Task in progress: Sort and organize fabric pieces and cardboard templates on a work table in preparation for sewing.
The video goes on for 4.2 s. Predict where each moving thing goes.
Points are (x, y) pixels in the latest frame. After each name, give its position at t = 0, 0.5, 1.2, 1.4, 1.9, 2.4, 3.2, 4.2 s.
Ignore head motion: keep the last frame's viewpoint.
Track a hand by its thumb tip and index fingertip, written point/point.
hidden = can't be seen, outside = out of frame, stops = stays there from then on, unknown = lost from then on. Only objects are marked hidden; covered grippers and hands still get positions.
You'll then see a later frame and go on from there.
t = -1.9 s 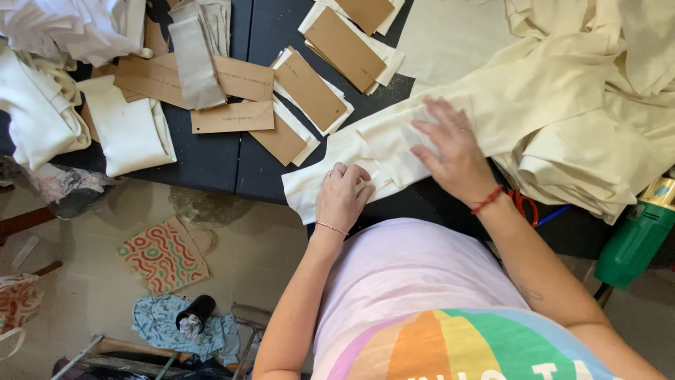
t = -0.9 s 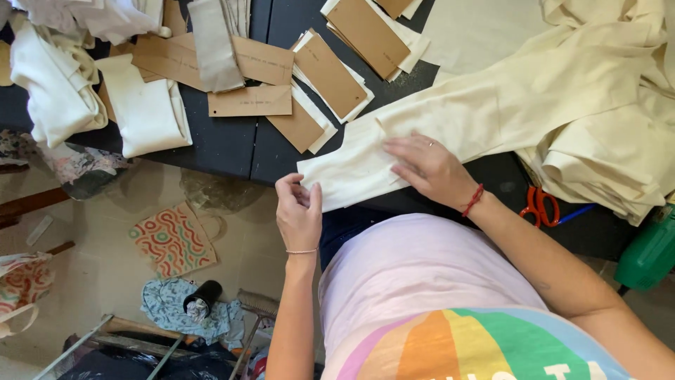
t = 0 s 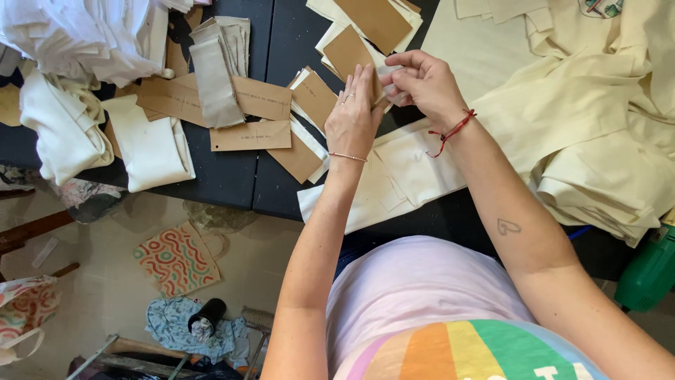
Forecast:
brown cardboard template: (350, 55) (265, 62) (230, 147) (227, 148) (230, 143) stops
brown cardboard template with hole: hidden hidden hidden hidden hidden (350, 47) (350, 47) (262, 128)
small cream fabric rectangle: (386, 82) (355, 58) (396, 62) (394, 87) (433, 73) (443, 147) (419, 166) (419, 166)
small cream fabric rectangle: hidden hidden (347, 62) (347, 62) (364, 64) (367, 53) (430, 162) (430, 162)
small cream fabric rectangle: hidden hidden hidden hidden hidden hidden (394, 91) (436, 149)
left hand: (388, 96)/(368, 67) (254, 88)/(211, 77) (201, 150)/(195, 133) (204, 147)/(185, 128) (385, 100)/(383, 94) (392, 71)/(383, 77) (381, 92)/(373, 73) (256, 162)/(255, 159)
right hand: (393, 74)/(387, 65) (384, 83)/(386, 75) (400, 40)/(399, 26) (394, 64)/(389, 54) (443, 57)/(454, 54) (478, 143)/(491, 114) (411, 107)/(411, 88) (463, 147)/(456, 128)

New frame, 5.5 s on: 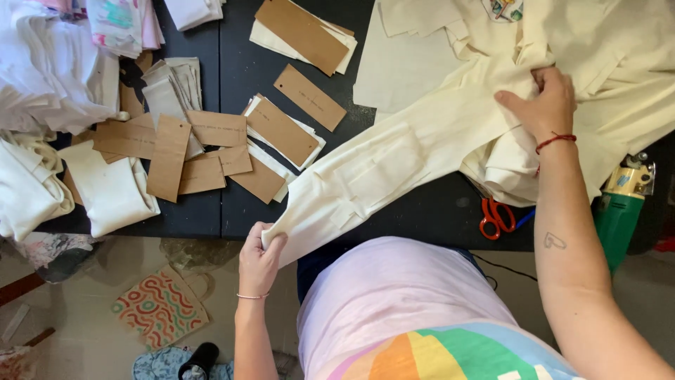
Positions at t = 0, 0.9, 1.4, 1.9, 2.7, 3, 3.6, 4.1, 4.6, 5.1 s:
long cream fabric panel stack: (411, 148) (370, 170) (338, 192) (356, 162) (605, 152) (536, 148) stops
cream fabric panel with bear embroidery: hidden hidden hidden hidden (526, 5) (526, 5) (539, 7) outside outside (515, 13)
small cream fabric rectangle: (380, 167) (380, 167) (342, 187) hidden hidden hidden hidden hidden hidden hidden
left hand: (281, 237)/(275, 245) (269, 253)/(262, 257) (296, 233)/(291, 231) (370, 209)/(371, 198) (549, 191)/(524, 126) (420, 229)/(426, 205) (356, 196)/(361, 176) (374, 139)/(377, 128) (360, 141)/(363, 131) (305, 161)/(305, 170)
right hand: (498, 95)/(531, 78) (439, 110)/(467, 91) (383, 167)/(387, 155) (390, 160)/(402, 151) (640, 175)/outside (624, 113)/(633, 97) (659, 39)/(672, 34) outside (456, 21)/(454, 19) (420, 71)/(418, 60)

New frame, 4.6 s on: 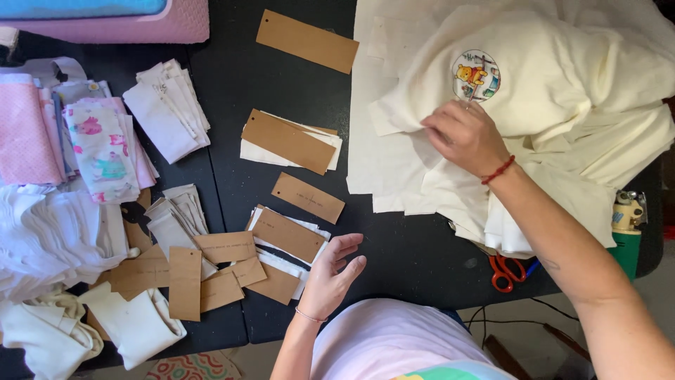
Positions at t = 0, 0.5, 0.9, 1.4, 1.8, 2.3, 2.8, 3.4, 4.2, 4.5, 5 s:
brown cardboard template with hole: (185, 283) (185, 283) (185, 283) (146, 305) (265, 256) stops
white fabric bundle: (135, 323) (135, 323) (135, 323) (34, 379) (290, 282) (357, 275) (338, 283) (365, 262) (376, 263) stops
cream fabric panel with bear embroidery: (496, 74) (476, 82) stops
grey fabric piece: hidden hidden hidden hidden hidden hidden (346, 306) (362, 298) (248, 313) (146, 264) (159, 247)
left hand: (362, 259)/(362, 240) (315, 286)/(315, 292) (156, 366)/(131, 340) outside outside/(267, 363) (296, 335)/(291, 313) (312, 333)/(308, 330) (347, 314)/(326, 305) (238, 334)/(224, 334) (144, 293)/(146, 283) (277, 310)/(283, 300)
right hand: (428, 123)/(426, 124) (404, 176)/(400, 167) (350, 281)/(339, 274) (286, 348)/(275, 338) (310, 277)/(293, 276) (387, 283)/(378, 271) (351, 306)/(357, 284) (463, 243)/(464, 232) (427, 269)/(417, 260) (429, 267)/(419, 257) (445, 153)/(441, 137)

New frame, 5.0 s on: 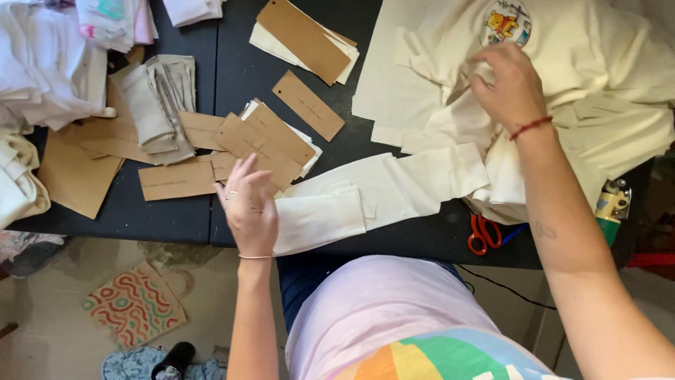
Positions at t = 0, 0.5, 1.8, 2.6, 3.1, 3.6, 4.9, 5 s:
cream fabric panel with bear embroidery: (512, 32) (513, 31) (527, 27) (442, 157) (479, 192) (418, 268) (353, 203) (347, 205)
left hand: (260, 194)/(270, 180) (357, 184)/(376, 178) (402, 175)/(397, 140) (379, 188)/(363, 168) (421, 213)/(421, 182) (264, 355)/(237, 349) (267, 221)/(250, 215) (268, 224)/(250, 214)
right hand: (470, 81)/(470, 63) (455, 55)/(461, 53) (526, 83)/(521, 89) (480, 116)/(483, 95) (538, 212)/(528, 200) (589, 221)/(579, 215) (383, 176)/(375, 162) (382, 181)/(382, 172)

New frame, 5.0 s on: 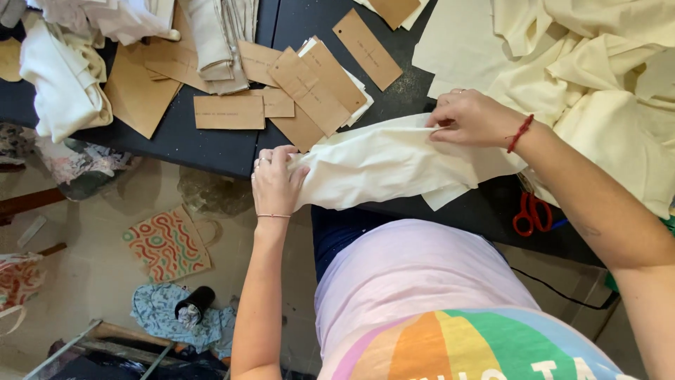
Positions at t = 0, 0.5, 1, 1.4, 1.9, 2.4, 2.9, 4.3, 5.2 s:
brown cardboard template with hole: (309, 91) (309, 91) (309, 91) (309, 91) (310, 91) (300, 99) (258, 39) (304, 53) hidden
brown cardboard template: (335, 77) (335, 77) (335, 77) (335, 77) (335, 77) (335, 77) hidden (281, 40) (303, 71)
narrow brown cardboard template: (277, 102) (277, 102) (277, 102) (277, 102) (277, 102) (277, 102) (277, 102) (277, 102) (269, 120)
long brown cardboard template: (257, 62) (257, 62) (257, 62) (257, 62) (257, 62) (257, 62) (257, 62) (150, 46) (58, 18)
cream fabric panel with bear embroidery: (390, 160) (396, 218) (400, 146) (397, 158) stops
stack of grey fabric strips: (224, 45) (224, 45) (224, 45) (224, 45) (224, 45) (224, 45) (225, 29) (282, 8) (282, 8)
grey fabric piece: (211, 40) (211, 40) (211, 40) (211, 40) (211, 40) (211, 40) (213, 26) outside outside
left hand: (308, 169)/(292, 156) (274, 232)/(276, 237) (224, 206)/(244, 202) (284, 213)/(302, 205) (315, 105)/(288, 70) (272, 106)/(264, 83) (229, 47)/(197, 44) (207, 65)/(200, 40) (245, 134)/(230, 104)
right hand: (431, 139)/(432, 130) (506, 261)/(509, 237) (572, 126)/(540, 123) (531, 167)/(509, 165) (360, 108)/(359, 89) (320, 115)/(320, 92) (269, 65)/(279, 48) (297, 63)/(307, 37) (311, 60)/(305, 43)

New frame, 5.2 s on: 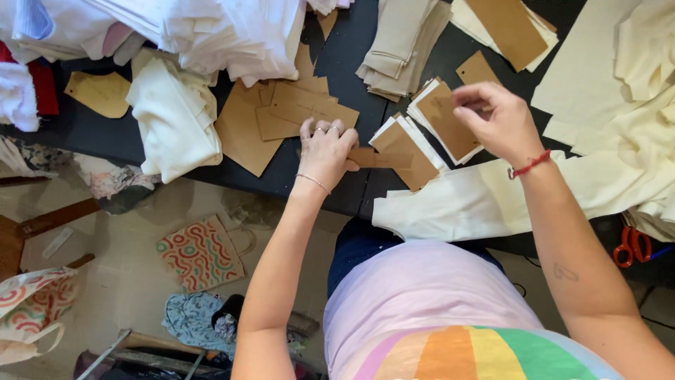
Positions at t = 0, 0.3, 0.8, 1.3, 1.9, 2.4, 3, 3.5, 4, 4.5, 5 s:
brown cardboard template: (343, 158) (305, 91) (260, 128) stops
brown cardboard template: (447, 121) (451, 120) (485, 114) (324, 114) (311, 109) (311, 109) hidden hidden hidden hidden hidden
brown cardboard template: hidden hidden hidden (445, 104) (445, 104) (445, 104) (342, 84) (331, 98) stops
white fabric bundle: (496, 201) (496, 201) (496, 201) (496, 201) (496, 201) (496, 201) (496, 201) (496, 201) (551, 200) (522, 200) (504, 211)
cream fabric panel with bear embroidery: (501, 197) (501, 197) (501, 197) (501, 197) (501, 197) (501, 197) (501, 197) (501, 197) (561, 198) (531, 197) (509, 209)
small white fabric rectangle: hidden (431, 93) (447, 121) (456, 129) (491, 149) (491, 205) (491, 205) (491, 205) (491, 205) (492, 203) hidden
small white fabric rectangle: hidden hidden hidden hidden (435, 114) (435, 114) (453, 113) (497, 174) (514, 202) (502, 199) hidden
left hand: (355, 171)/(348, 145) (300, 118)/(279, 81) (434, 120)/(422, 100) (436, 119)/(426, 101) (491, 149)/(478, 147) (438, 126)/(434, 101) (322, 99)/(299, 95) (411, 214)/(393, 192) (429, 224)/(414, 216) (415, 216)/(414, 209) (451, 229)/(450, 215)
right hand: (457, 111)/(454, 95) (451, 149)/(469, 115) (477, 140)/(502, 115) (347, 136)/(338, 90) (503, 176)/(502, 161) (527, 161)/(531, 147) (463, 129)/(473, 123) (511, 172)/(503, 160) (625, 211)/(629, 211) (622, 187)/(641, 203) (538, 233)/(543, 219)

